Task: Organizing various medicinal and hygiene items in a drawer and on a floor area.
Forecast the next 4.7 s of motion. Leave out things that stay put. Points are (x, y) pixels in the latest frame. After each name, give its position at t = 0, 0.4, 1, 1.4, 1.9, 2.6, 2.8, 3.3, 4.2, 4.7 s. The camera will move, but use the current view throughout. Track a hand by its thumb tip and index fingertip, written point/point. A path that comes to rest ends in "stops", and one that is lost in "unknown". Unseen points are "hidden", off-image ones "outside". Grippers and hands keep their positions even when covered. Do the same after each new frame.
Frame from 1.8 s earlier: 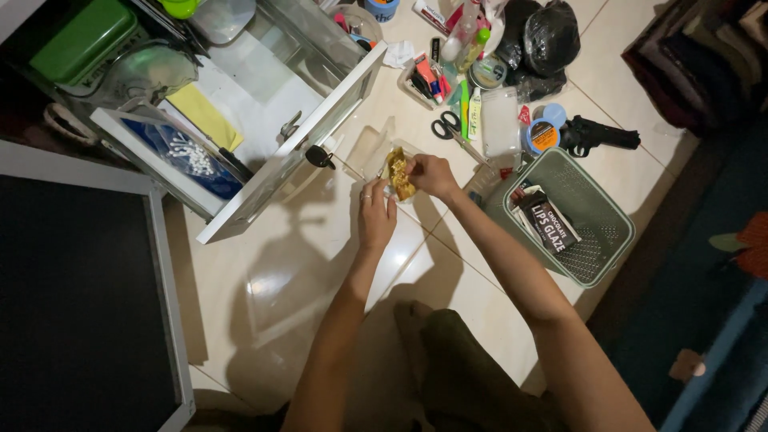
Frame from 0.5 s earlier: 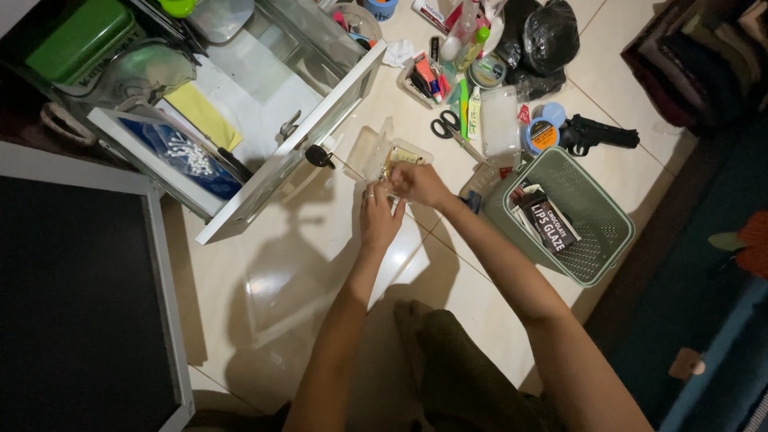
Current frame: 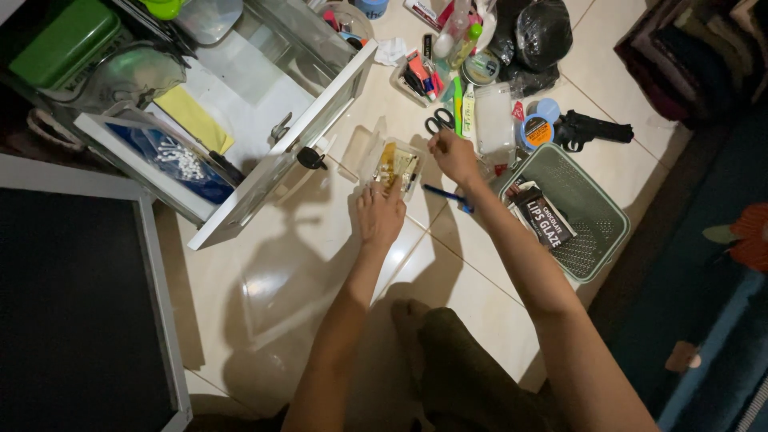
left hand: (399, 200)/(398, 176) (398, 198)/(383, 173) (397, 197)/(389, 177) (366, 193)/(357, 188) (412, 194)/(399, 171) (408, 177)/(387, 150) (411, 180)/(376, 143) (407, 182)/(374, 143) (392, 165)/(378, 142) (402, 191)/(382, 147)
right hand: (436, 147)/(432, 143) (433, 195)/(433, 182) (441, 173)/(443, 157) (425, 161)/(428, 147) (417, 169)/(418, 151) (415, 163)/(413, 156) (418, 170)/(412, 149) (409, 176)/(392, 149) (407, 179)/(397, 146) (408, 187)/(395, 156)

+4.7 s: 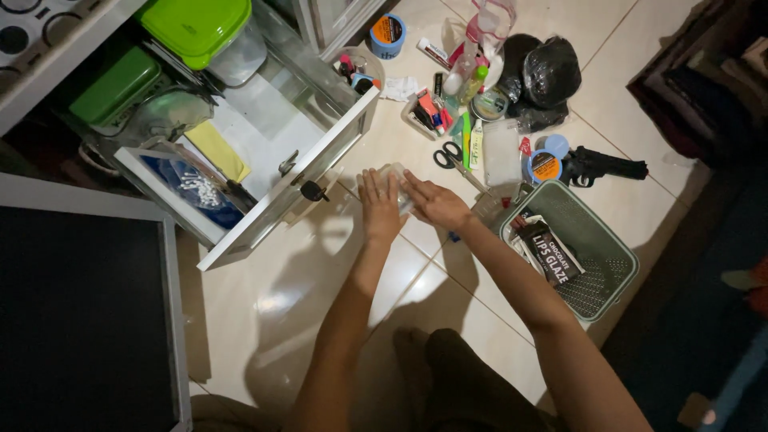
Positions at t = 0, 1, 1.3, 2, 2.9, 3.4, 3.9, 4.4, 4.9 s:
small clear hinged plastic box: (392, 188) (398, 183) (393, 182) (389, 188) (406, 182) (409, 181) (407, 179) (407, 179) (401, 174)
small pink nail clipper: (445, 118) (445, 118) (445, 118) (445, 118) hidden hidden hidden hidden (461, 124)
left hand: (409, 214)/(391, 172) (407, 194)/(385, 168) (360, 185)/(367, 174) (386, 217)/(374, 193) (400, 191)/(397, 183) stops
right hand: (414, 210)/(403, 181) (424, 185)/(420, 146) (429, 170)/(416, 150) (425, 161)/(423, 147) (447, 125)/(451, 116) (444, 121)/(450, 118) (444, 116)/(449, 112) (442, 112)/(449, 110) (472, 113)/(474, 114)

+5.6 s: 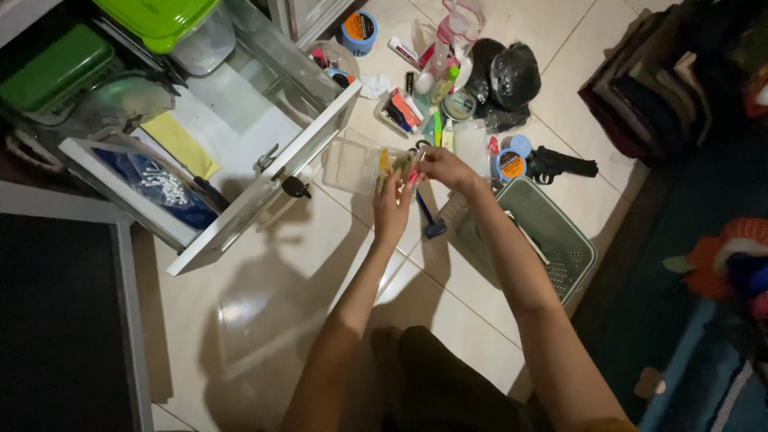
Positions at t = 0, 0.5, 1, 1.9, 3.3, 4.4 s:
left hand: (410, 184)/(401, 170) (412, 177)/(409, 174) (408, 171)/(414, 172) (381, 186)/(382, 178) stops
right hand: (414, 164)/(411, 163) (411, 168)/(407, 164) (412, 153)/(405, 162) (409, 159)/(407, 157) (415, 156)/(408, 155) (405, 184)/(402, 181)

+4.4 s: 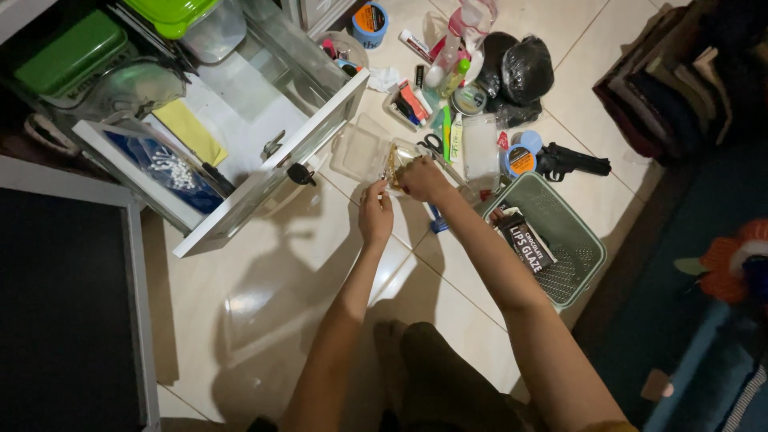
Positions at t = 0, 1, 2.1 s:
right hand: (410, 190)/(406, 187) (409, 194)/(403, 196) (438, 126)/(434, 121)

